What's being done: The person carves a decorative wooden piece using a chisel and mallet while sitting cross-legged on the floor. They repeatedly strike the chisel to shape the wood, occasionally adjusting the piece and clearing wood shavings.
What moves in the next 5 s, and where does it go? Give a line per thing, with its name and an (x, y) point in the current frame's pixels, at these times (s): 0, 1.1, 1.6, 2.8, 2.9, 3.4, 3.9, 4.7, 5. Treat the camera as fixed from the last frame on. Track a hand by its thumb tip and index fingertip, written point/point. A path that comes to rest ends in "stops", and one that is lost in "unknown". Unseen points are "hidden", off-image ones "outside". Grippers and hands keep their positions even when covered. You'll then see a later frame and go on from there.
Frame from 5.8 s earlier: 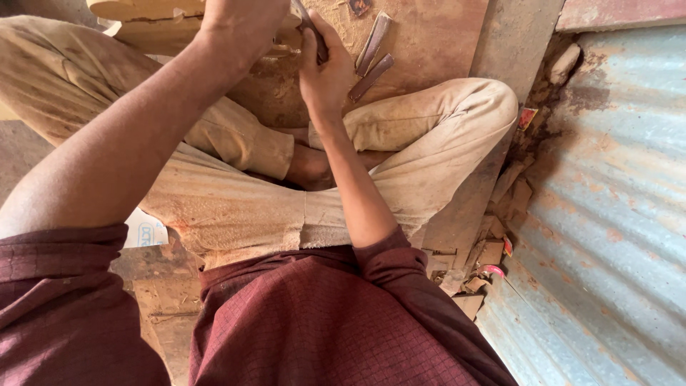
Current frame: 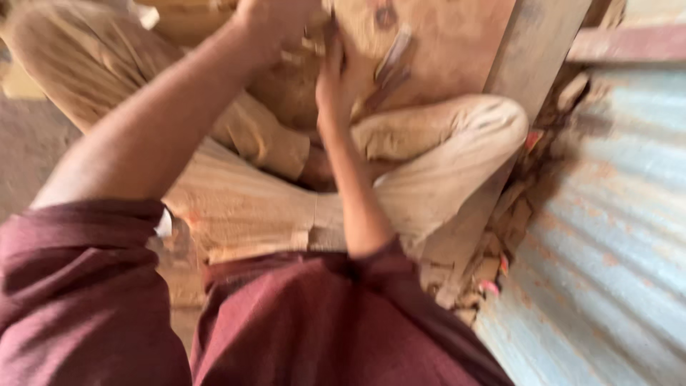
carved wooden piece: (209, 17) (214, 7) (212, 8) (214, 15) (215, 8) (213, 12) (214, 13) (260, 60) (285, 100)
folded sandpaper strip: (332, 30) (327, 11) (326, 8) (326, 36) (325, 34) (341, 35) (325, 45) (406, 108) (412, 110)
left hand: (291, 36)/(285, 21) (285, 9)/(283, 5) (285, 15)/(281, 11) (286, 30)/(284, 22) (287, 30)/(285, 23) (284, 28)/(282, 19) (285, 28)/(283, 19) (245, 34)/(193, 36) (263, 52)/(239, 76)
right hand: (337, 35)/(336, 14) (323, 34)/(318, 22) (324, 42)/(326, 18) (327, 41)/(332, 14) (327, 37)/(334, 11) (342, 38)/(339, 21) (330, 49)/(329, 30) (404, 130)/(420, 103) (412, 122)/(431, 98)

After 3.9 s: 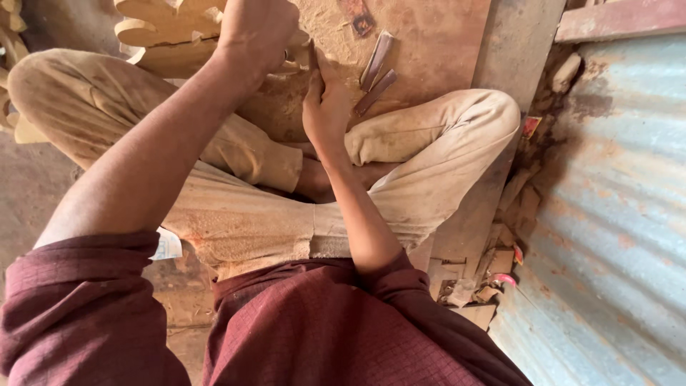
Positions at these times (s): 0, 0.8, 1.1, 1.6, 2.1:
carved wooden piece: (204, 41) (248, 82) (272, 119) (268, 101) (200, 46)
folded sandpaper strip: (313, 58) (396, 110) (404, 111) (397, 100) (371, 67)
left hand: (273, 46)/(270, 38) (230, 60)/(181, 68) (245, 76)/(225, 102) (251, 73)/(230, 76) (262, 49)/(264, 46)
right hand: (318, 61)/(315, 42) (398, 132)/(409, 104) (406, 123)/(422, 97) (400, 115)/(413, 90) (372, 95)/(382, 60)

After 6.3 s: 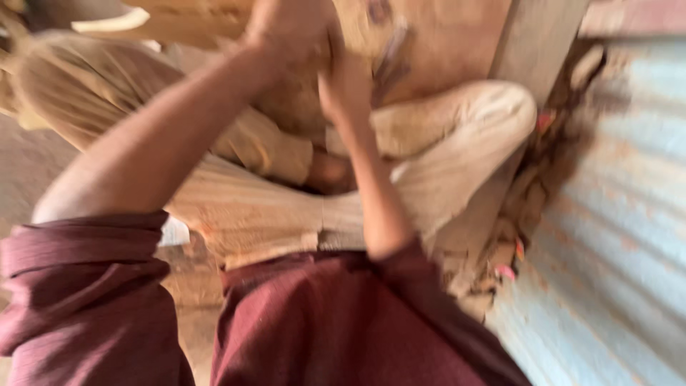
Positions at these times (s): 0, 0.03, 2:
left hand: (304, 22)/(302, 16) (304, 22)/(302, 16) (297, 42)/(303, 32)
right hand: (327, 52)/(331, 27) (330, 55)/(336, 27) (325, 56)/(331, 77)

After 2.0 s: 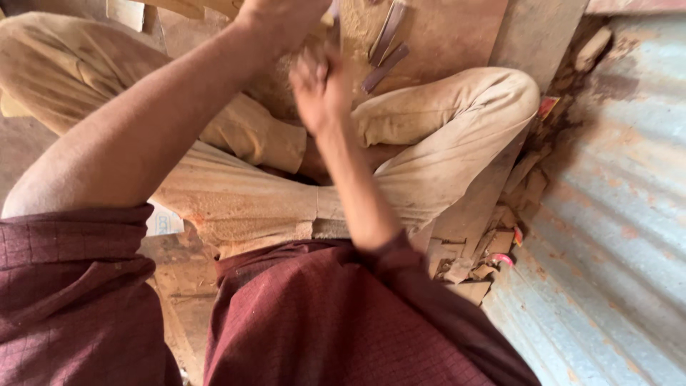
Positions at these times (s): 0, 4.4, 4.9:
carved wooden piece: (209, 5) hidden (189, 5)
folded sandpaper strip: (334, 24) (310, 38) (317, 28)
right hand: (321, 39)/(326, 61) (309, 38)/(312, 40) (319, 32)/(316, 7)

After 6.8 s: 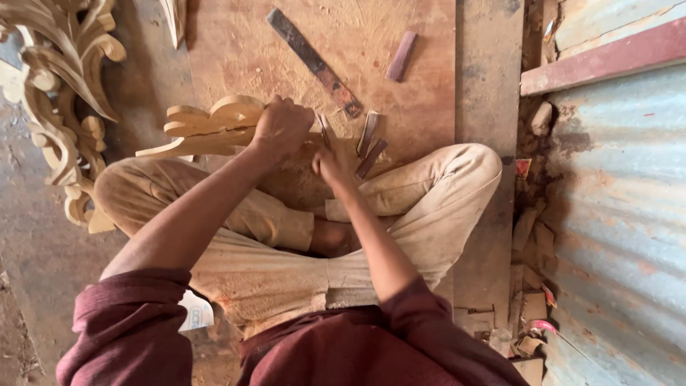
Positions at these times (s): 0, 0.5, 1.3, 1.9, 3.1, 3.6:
folded sandpaper strip: (324, 131) (327, 144) (322, 119) (325, 119) (339, 135) (318, 118)
right hand: (319, 149)/(322, 115) (322, 152)/(328, 114) (319, 138)/(322, 110) (323, 138)/(325, 105) (329, 145)/(339, 117) (314, 142)/(321, 114)

